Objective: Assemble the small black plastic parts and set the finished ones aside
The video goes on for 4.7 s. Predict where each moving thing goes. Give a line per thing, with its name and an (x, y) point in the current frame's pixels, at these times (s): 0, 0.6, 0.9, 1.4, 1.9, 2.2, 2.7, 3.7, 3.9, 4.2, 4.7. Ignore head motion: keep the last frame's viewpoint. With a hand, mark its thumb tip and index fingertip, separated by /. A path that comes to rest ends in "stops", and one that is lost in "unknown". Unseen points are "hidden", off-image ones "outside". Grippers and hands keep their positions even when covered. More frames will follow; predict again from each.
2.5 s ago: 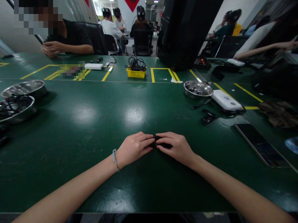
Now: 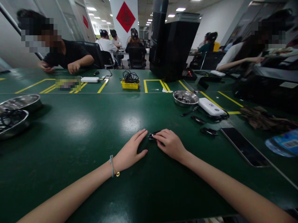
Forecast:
small black plastic part: (155, 136) (145, 140) (147, 139) (146, 141) (147, 142) (139, 138) (148, 160) (146, 152) stops
left hand: (146, 150)/(149, 132) (138, 143)/(142, 137) (138, 139)/(140, 133) (143, 143)/(145, 135) (143, 145)/(146, 135) (140, 140)/(141, 132) (154, 166)/(158, 155) (147, 160)/(150, 149) stops
right hand: (158, 141)/(152, 137) (153, 144)/(149, 134) (151, 146)/(149, 136) (147, 150)/(145, 138) (148, 149)/(145, 139) (158, 134)/(157, 128) (163, 125)/(163, 125) (149, 153)/(148, 154) stops

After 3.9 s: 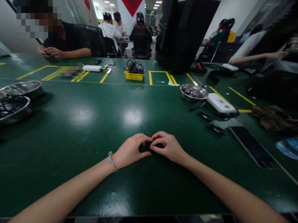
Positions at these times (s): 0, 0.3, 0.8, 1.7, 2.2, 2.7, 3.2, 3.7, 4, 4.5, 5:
small black plastic part: (150, 146) (149, 147) (150, 147) (154, 155) (152, 148) (153, 146) (153, 147) (153, 146) (153, 146) (155, 152) (156, 155)
left hand: (150, 155)/(153, 144) (149, 155)/(154, 143) (149, 153)/(155, 144) (153, 160)/(159, 153) (150, 152)/(155, 145) (150, 152)/(156, 145) (150, 152)/(156, 145) (150, 151)/(155, 145) (150, 151)/(155, 145) (152, 158)/(157, 151) (152, 160)/(158, 153)
right hand: (152, 147)/(151, 148) (152, 149)/(150, 150) (152, 148)/(150, 149) (149, 132)/(148, 134) (160, 137)/(161, 138) (155, 146)/(155, 148) (155, 146)/(154, 148) (155, 148)/(154, 149) (154, 148)/(153, 149) (162, 136)/(160, 136) (164, 142)/(163, 143)

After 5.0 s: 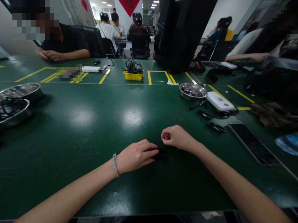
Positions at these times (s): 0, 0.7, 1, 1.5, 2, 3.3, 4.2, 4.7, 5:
small black plastic part: (156, 154) (153, 144) (153, 144) (153, 144) (152, 143) (83, 122) (79, 121) stops
small black plastic part: (205, 115) (205, 115) (205, 115) (205, 115) (205, 115) (205, 115) (180, 118) (146, 136) (147, 135)
left hand: (153, 160)/(159, 152) (150, 149)/(153, 142) (150, 149)/(153, 143) (150, 149)/(154, 142) (150, 146)/(153, 140) (85, 125)/(85, 120) (113, 136)/(115, 123) (140, 140)/(144, 131) (144, 140)/(146, 129)
right hand: (164, 141)/(163, 142) (157, 143)/(156, 145) (156, 144)/(156, 146) (156, 147)/(154, 145) (156, 146)/(153, 142) (125, 132)/(118, 124) (176, 129)/(178, 120) (154, 142)/(150, 134) (153, 142)/(152, 138)

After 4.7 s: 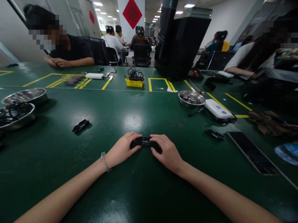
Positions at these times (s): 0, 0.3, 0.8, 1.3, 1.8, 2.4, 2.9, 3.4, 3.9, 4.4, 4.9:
small black plastic part: (146, 142) (146, 141) (140, 142) (149, 154) (150, 154) (148, 151) (148, 152) (150, 152) stops
left hand: (140, 146)/(144, 137) (143, 146)/(146, 135) (141, 146)/(143, 136) (147, 156)/(150, 150) (147, 157)/(150, 145) (148, 158)/(149, 146) (148, 158)/(150, 146) (147, 157)/(153, 149) (147, 158)/(152, 151) stops
right hand: (154, 148)/(149, 140) (153, 148)/(152, 144) (156, 146)/(154, 140) (161, 143)/(162, 145) (160, 144)/(161, 144) (150, 152)/(150, 153) (151, 152)/(149, 154) (151, 152)/(149, 154) (165, 139)/(164, 139) (166, 149)/(164, 150) (156, 151)/(155, 152)

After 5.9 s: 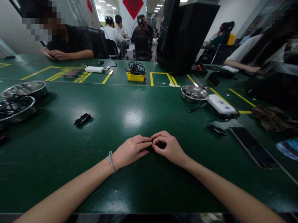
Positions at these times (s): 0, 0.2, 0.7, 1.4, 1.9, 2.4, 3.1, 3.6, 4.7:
right hand: (155, 146)/(153, 148) (155, 146)/(153, 147) (154, 148)/(153, 149) (155, 148)/(154, 149) (168, 131)/(166, 133) (166, 138)/(165, 139) (157, 146)/(156, 148) (157, 148)/(156, 150) (157, 150)/(153, 147)

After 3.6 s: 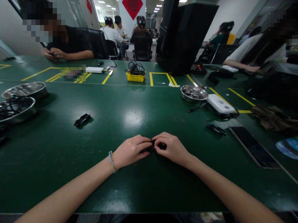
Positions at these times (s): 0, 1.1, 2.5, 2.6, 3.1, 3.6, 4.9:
small black plastic part: (217, 129) (217, 129) (217, 129) (217, 129) (180, 125) (159, 133) (148, 142)
small black plastic part: (153, 146) (153, 145) (87, 127) stops
left hand: (148, 152)/(152, 146) (148, 151)/(152, 144) (94, 134)/(90, 122) (103, 136)/(100, 123) (151, 145)/(154, 131) (154, 139)/(157, 128) (146, 147)/(147, 143)
right hand: (157, 147)/(156, 150) (156, 150)/(153, 147) (213, 124)/(210, 120) (225, 123)/(219, 120) (180, 126)/(175, 118) (161, 136)/(157, 124) (166, 140)/(165, 141)

